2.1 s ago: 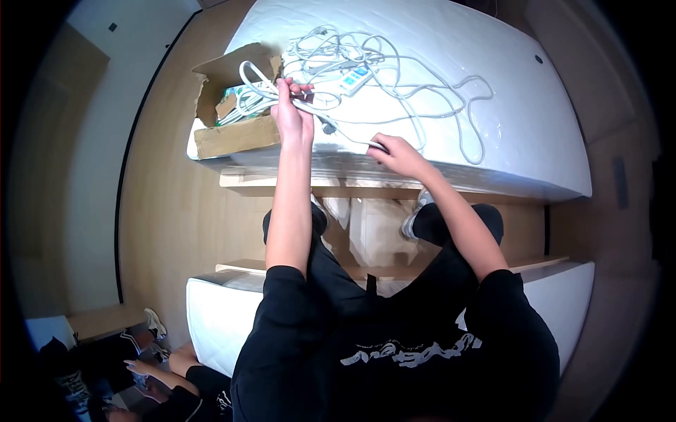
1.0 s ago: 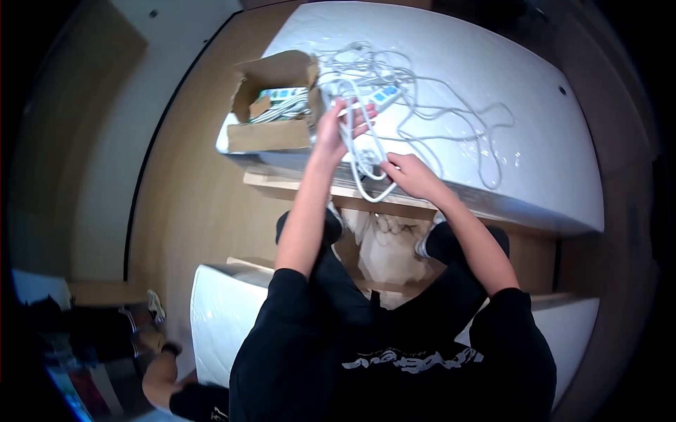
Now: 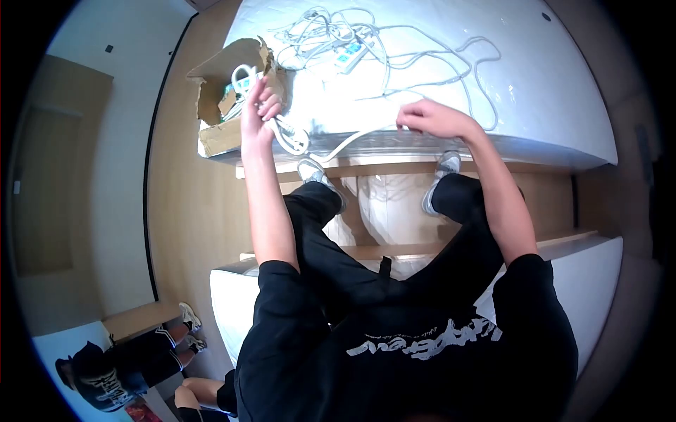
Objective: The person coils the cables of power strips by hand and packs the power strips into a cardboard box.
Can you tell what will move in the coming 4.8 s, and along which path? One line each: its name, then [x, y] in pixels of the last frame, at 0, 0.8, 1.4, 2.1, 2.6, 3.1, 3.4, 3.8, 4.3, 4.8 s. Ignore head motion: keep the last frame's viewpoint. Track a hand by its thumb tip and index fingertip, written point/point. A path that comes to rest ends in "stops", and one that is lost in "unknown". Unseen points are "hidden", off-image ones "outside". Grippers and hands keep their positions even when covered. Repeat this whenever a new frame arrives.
white power strip with long cable: [272, 118] [345, 137] [340, 145] [350, 123] [330, 102] [321, 94] [302, 101] [298, 111] [342, 111] [342, 117]
left hand: [256, 81]/[264, 81] [370, 126]/[362, 103] [350, 109]/[356, 103] [340, 90]/[345, 86] [314, 76]/[333, 89] [301, 69]/[325, 72] [300, 80]/[305, 92] [293, 85]/[295, 101] [346, 89]/[358, 100] [362, 120]/[361, 111]
right hand: [400, 127]/[402, 133] [390, 113]/[400, 102] [389, 92]/[386, 88] [345, 105]/[340, 105] [339, 150]/[351, 128] [337, 134]/[341, 117] [342, 158]/[336, 121] [376, 118]/[363, 113] [357, 135]/[364, 110] [376, 108]/[378, 93]

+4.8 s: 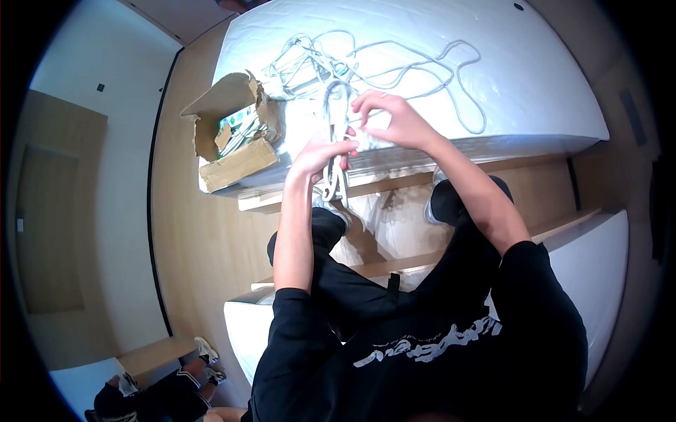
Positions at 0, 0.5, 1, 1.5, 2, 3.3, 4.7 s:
white power strip with long cable: [337, 142] [327, 148] [346, 145] [328, 146] [278, 126] [352, 135] [313, 114]
left hand: [355, 143]/[353, 134] [327, 136]/[329, 136] [363, 151]/[364, 152] [330, 152]/[335, 149] [285, 114]/[294, 117] [356, 167]/[357, 169] [314, 86]/[315, 104]
right hand: [367, 129]/[367, 115] [353, 117]/[350, 112] [360, 82]/[374, 78] [367, 105]/[369, 106] [342, 116]/[340, 110] [336, 77]/[323, 79] [352, 75]/[322, 84]

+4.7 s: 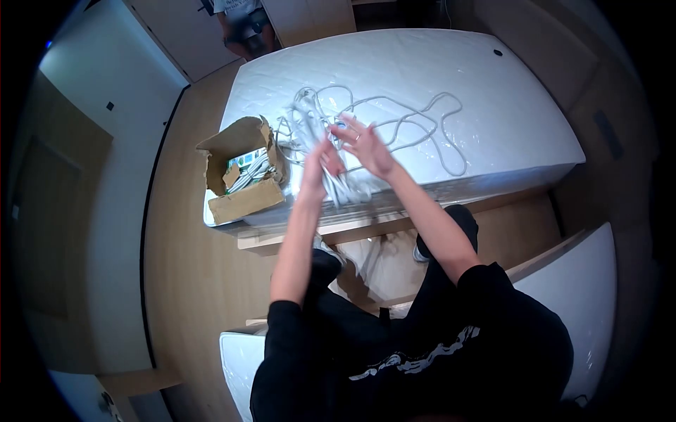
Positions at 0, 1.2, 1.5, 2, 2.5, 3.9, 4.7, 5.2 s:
white power strip with long cable: [325, 156] [287, 169] [287, 167] [311, 163] [312, 167] [323, 163] [340, 181] [357, 173]
left hand: [327, 133]/[327, 148] [285, 152]/[289, 161] [283, 151]/[289, 156] [316, 154]/[323, 156] [312, 159]/[324, 148] [331, 166]/[332, 147] [348, 182]/[349, 186] [376, 183]/[372, 182]
right hand: [356, 126]/[331, 133] [388, 72]/[368, 59] [339, 207]/[336, 208] [349, 184]/[340, 164] [353, 150]/[339, 138] [330, 131]/[326, 136] [332, 131]/[317, 138] [342, 121]/[341, 134]

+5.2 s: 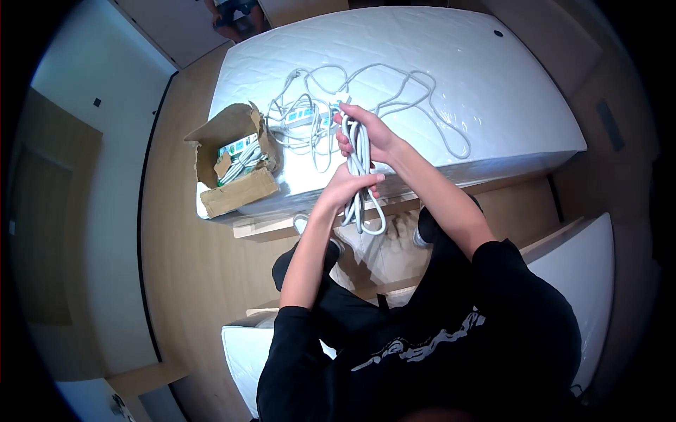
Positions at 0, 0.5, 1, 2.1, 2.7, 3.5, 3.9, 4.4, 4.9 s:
white power strip with long cable: [359, 167] [351, 172] [356, 166] [248, 159] [316, 161] [329, 158] [327, 159] [334, 160] [327, 157]
left hand: [380, 178]/[375, 175] [366, 181]/[370, 171] [374, 167]/[372, 167] [245, 144]/[249, 150] [308, 142]/[326, 155] [348, 164]/[340, 164] [347, 161]/[339, 160] [354, 163]/[350, 158] [342, 163]/[336, 157]
right hand: [340, 108]/[339, 122] [331, 123]/[323, 113] [337, 110]/[331, 114] [357, 210]/[360, 202] [331, 137]/[334, 130] [349, 109]/[340, 115] [322, 128]/[323, 113] [315, 150]/[334, 114] [298, 134]/[321, 106]

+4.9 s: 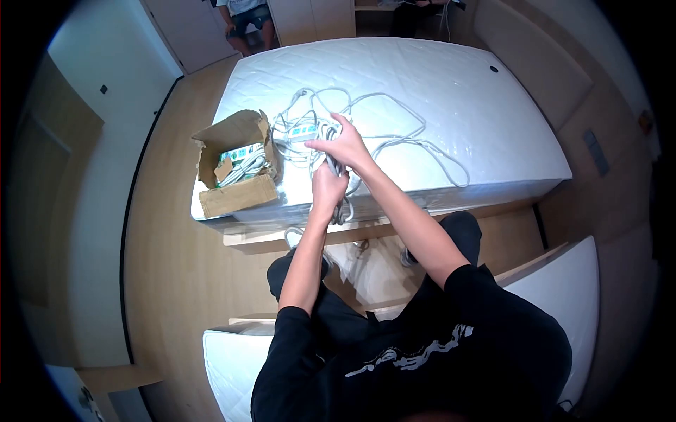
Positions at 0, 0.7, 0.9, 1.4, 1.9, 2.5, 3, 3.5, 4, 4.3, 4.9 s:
white power strip with long cable: [334, 167] [342, 167] [341, 170] [310, 168] [274, 168] [261, 174] [259, 172] [324, 175] [335, 174] [320, 175] [343, 172]
left hand: [347, 174]/[340, 169] [356, 169]/[351, 164] [353, 174]/[346, 167] [325, 153]/[322, 156] [272, 152]/[273, 146] [244, 160]/[247, 156] [241, 159]/[244, 159] [330, 156]/[330, 159] [349, 166]/[346, 163] [341, 169]/[333, 156] [357, 174]/[352, 162]
right hand: [311, 141]/[334, 120] [321, 133]/[329, 131] [318, 130]/[323, 126] [342, 163]/[332, 169] [378, 160]/[379, 159] [387, 166]/[387, 164] [370, 222]/[373, 220] [337, 188]/[340, 180] [352, 162]/[358, 155] [368, 171]/[362, 165] [348, 163]/[349, 135]

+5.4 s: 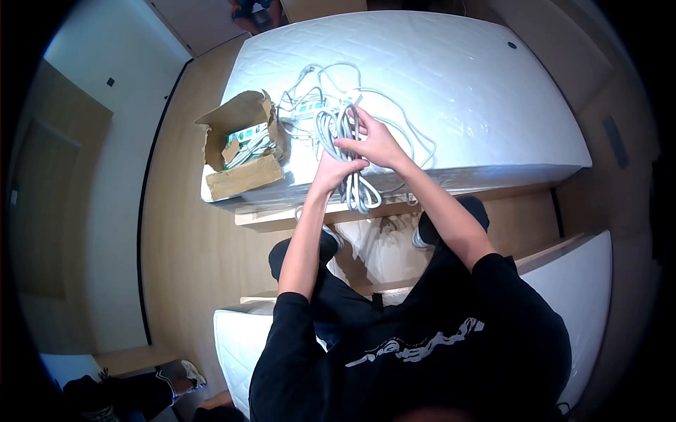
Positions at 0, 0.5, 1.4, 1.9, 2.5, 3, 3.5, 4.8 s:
white power strip with long cable: [345, 155] [343, 154] [335, 150] [340, 150] [324, 143] [313, 139] [266, 150] [263, 156]
left hand: [363, 161]/[360, 143] [361, 160]/[356, 136] [349, 144]/[346, 135] [350, 136]/[348, 132] [339, 132]/[338, 135] [320, 125]/[320, 129] [256, 136]/[263, 141] [252, 142]/[262, 145]
right hand: [339, 143]/[350, 108] [335, 136]/[346, 122] [332, 143]/[335, 138] [349, 188]/[351, 161] [347, 185]/[353, 159] [353, 183]/[352, 149] [374, 189]/[374, 181] [349, 195]/[348, 185]

